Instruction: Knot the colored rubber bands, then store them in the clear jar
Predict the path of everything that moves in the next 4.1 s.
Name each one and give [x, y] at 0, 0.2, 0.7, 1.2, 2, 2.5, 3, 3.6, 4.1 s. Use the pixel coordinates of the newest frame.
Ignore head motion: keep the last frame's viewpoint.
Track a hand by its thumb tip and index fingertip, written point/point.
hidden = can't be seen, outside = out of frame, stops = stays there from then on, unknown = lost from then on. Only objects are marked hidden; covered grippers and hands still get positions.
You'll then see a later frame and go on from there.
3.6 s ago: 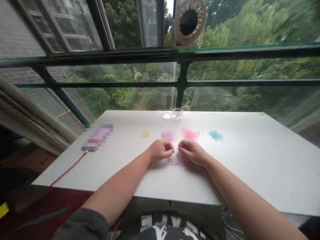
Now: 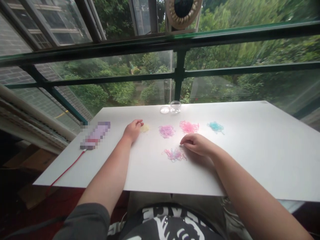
yellow rubber band: hidden hidden [182, 144] [178, 142] [176, 142] stops
left hand: [140, 124]/[142, 121] [140, 123]/[142, 120] [166, 135]/[168, 131] [176, 144]/[178, 144] [172, 143]/[174, 144] [172, 143]/[174, 144] [170, 141]/[171, 142] [169, 141]/[169, 141] [170, 142]/[171, 144]
right hand: [187, 145]/[181, 146] [186, 148]/[179, 147] [184, 145]/[183, 146] [176, 142]/[181, 141] [180, 142]/[180, 144] [176, 144]/[178, 145] [177, 143]/[178, 141] stops

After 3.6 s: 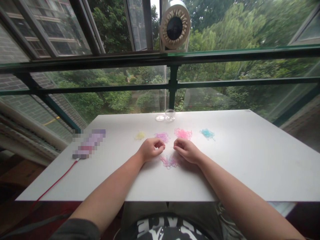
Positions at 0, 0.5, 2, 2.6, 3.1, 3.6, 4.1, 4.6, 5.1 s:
yellow rubber band: [170, 147] [170, 149] [170, 152] [170, 150] [170, 150] [170, 149] [163, 144] [151, 137] [142, 135]
left hand: [164, 148]/[165, 149] [165, 150]/[166, 152] [168, 153]/[169, 153] [168, 152]/[168, 152] [168, 152]/[170, 152] [167, 150]/[167, 152] [162, 145]/[162, 148] [149, 137]/[149, 139] [140, 135]/[142, 135]
right hand: [175, 148]/[176, 149] [175, 150]/[176, 151] [170, 153]/[171, 153] [171, 152]/[172, 152] [172, 152]/[172, 153] [174, 150]/[174, 151] [176, 148]/[176, 150] stops

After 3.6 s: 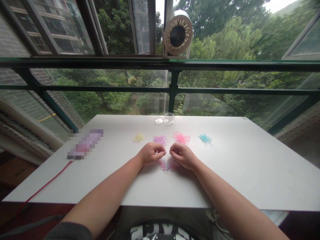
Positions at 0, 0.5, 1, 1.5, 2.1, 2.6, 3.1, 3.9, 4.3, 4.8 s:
yellow rubber band: [167, 152] [161, 147] [149, 139] [140, 137] hidden hidden hidden hidden hidden hidden
left hand: [165, 153]/[165, 155] [160, 148]/[160, 151] [148, 139]/[147, 141] [139, 137]/[140, 137] [133, 137]/[139, 132] [135, 135]/[138, 129] [161, 155]/[162, 153] [171, 159]/[171, 160] [167, 155]/[169, 156] [169, 157]/[169, 157]
right hand: [172, 153]/[172, 154] [174, 151]/[174, 154] [175, 152]/[176, 154] [175, 151]/[176, 154] [175, 152]/[176, 154] [178, 157]/[171, 157] [178, 162]/[172, 162] [176, 158]/[175, 158] [179, 161]/[173, 157] [171, 157]/[173, 159]

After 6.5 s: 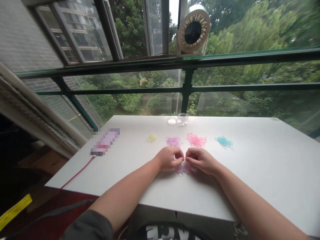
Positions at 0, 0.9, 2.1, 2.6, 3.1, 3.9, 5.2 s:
yellow rubber band: [185, 159] [184, 158] [184, 158] [183, 157] [152, 137] [150, 136] hidden
left hand: [182, 160]/[182, 160] [181, 159]/[182, 159] [183, 160]/[182, 157] [180, 158]/[180, 159] [151, 137]/[151, 138] [147, 137]/[150, 134] [170, 147]/[172, 146]
right hand: [186, 159]/[188, 161] [185, 158]/[186, 161] [185, 157]/[186, 160] [185, 157]/[186, 160] [189, 155]/[189, 157] [189, 155]/[190, 158] [192, 162]/[187, 163]

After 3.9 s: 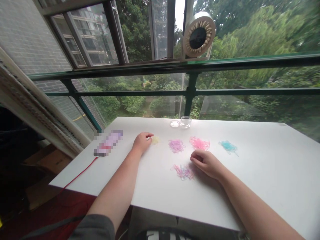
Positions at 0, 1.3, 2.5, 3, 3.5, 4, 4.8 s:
left hand: [150, 139]/[153, 136] [173, 150]/[175, 150] [188, 158]/[189, 158] [186, 161]/[188, 162] [189, 163]/[192, 159] [188, 162]/[190, 163] [185, 157]/[184, 157]
right hand: [193, 159]/[193, 162] [196, 166]/[191, 168] [191, 155]/[191, 160] [192, 156]/[193, 158] [190, 160]/[193, 157] [191, 163]/[193, 159] [189, 160]/[189, 162]

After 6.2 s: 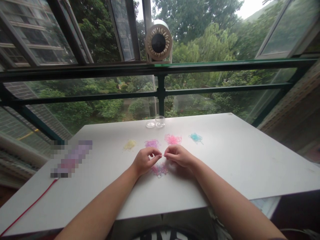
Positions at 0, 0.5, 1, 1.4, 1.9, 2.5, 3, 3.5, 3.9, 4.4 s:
teal rubber band: [163, 155] [179, 148] [179, 147] [186, 141] hidden hidden hidden hidden hidden hidden
pink rubber band: hidden [174, 165] [174, 165] [174, 165] [175, 165] [165, 156] [163, 160] stops
left hand: [161, 156]/[161, 156] [153, 150]/[153, 150] [153, 150]/[153, 150] [152, 149]/[152, 149] [147, 145]/[149, 149] [156, 156]/[157, 153] [159, 162]/[160, 161] stops
right hand: [165, 156]/[166, 158] [181, 148]/[179, 149] [181, 147]/[180, 148] [189, 138]/[185, 139] [177, 166]/[175, 165] [168, 158]/[167, 159] [164, 160]/[164, 162] [163, 161]/[164, 163] [165, 158]/[166, 161] [162, 160]/[165, 164]

